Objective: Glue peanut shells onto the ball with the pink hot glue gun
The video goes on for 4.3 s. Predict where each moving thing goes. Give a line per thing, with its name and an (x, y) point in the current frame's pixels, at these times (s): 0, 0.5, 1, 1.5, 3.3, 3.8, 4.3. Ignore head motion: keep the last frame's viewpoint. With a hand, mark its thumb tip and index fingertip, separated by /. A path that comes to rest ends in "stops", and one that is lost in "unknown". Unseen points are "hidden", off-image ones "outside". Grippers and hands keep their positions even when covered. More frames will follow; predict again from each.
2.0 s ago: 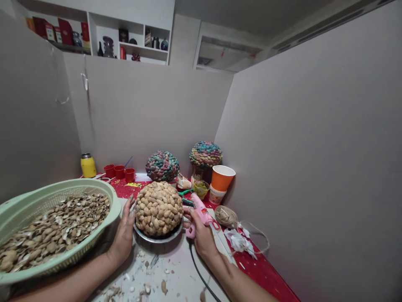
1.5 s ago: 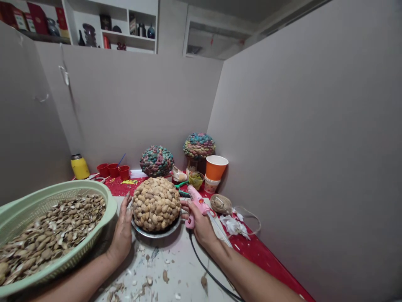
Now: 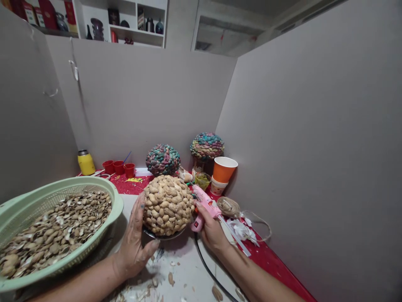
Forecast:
left hand: (157, 238)/(142, 204) (153, 231)/(139, 198) (141, 215)/(135, 191) (143, 213)/(132, 191) (139, 207)/(139, 193) (140, 213)/(139, 199) (148, 234)/(145, 205)

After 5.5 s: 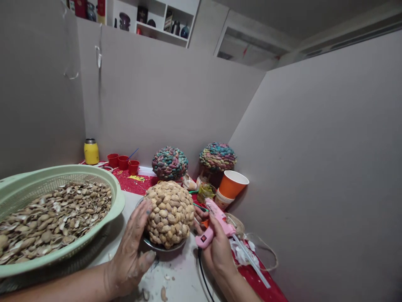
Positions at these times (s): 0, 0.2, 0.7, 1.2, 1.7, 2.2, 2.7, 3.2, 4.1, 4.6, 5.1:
pink hot glue gun: (219, 220) (221, 221) (217, 220) (215, 218) (214, 217) (215, 219) (221, 219) (230, 218) (220, 222) stops
left hand: (152, 252)/(149, 211) (138, 220)/(134, 196) (140, 219)/(136, 200) (137, 217)/(135, 199) (128, 205)/(136, 192) unknown
right hand: (208, 214)/(204, 213) (210, 214)/(206, 212) (206, 214)/(200, 214) (207, 213)/(202, 213) (206, 212)/(203, 218) (206, 212)/(203, 215) (206, 211)/(205, 210) (209, 212)/(212, 213) (204, 215)/(204, 222) stops

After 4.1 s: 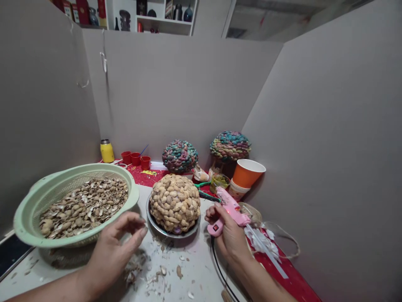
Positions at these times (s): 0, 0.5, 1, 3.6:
left hand: (143, 230)/(143, 229) (166, 247)/(159, 249) unknown

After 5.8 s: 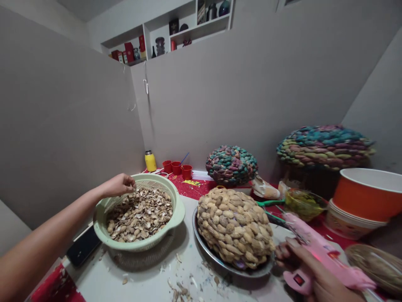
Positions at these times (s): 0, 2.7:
left hand: (138, 191)/(139, 189) (151, 204)/(151, 204)

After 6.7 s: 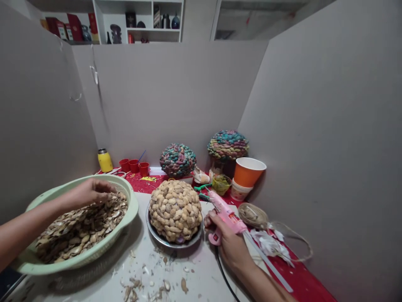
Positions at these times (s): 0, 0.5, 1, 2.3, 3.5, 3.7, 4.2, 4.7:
left hand: (115, 199)/(116, 196) (109, 198)/(107, 194) (115, 192)/(115, 187) (179, 194)/(170, 191) (176, 196)/(179, 199) (178, 198)/(182, 200) (177, 199)/(180, 200) (178, 203)/(173, 200)

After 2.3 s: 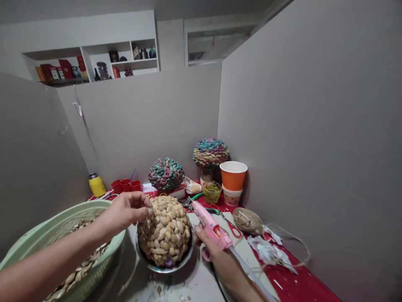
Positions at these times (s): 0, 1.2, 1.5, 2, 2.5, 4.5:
pink hot glue gun: (210, 226) (210, 229) (210, 229) (209, 229) (209, 230) outside
single peanut shell: (150, 211) (159, 212) (159, 214) (159, 215) (155, 217) outside
left hand: (157, 214)/(150, 211) (158, 215)/(163, 218) (159, 217)/(165, 219) (158, 219)/(163, 219) (158, 223)/(156, 220) outside
right hand: (194, 225)/(201, 241) (194, 227)/(200, 242) (194, 227)/(201, 244) (193, 228)/(197, 236) (193, 225)/(195, 236) outside

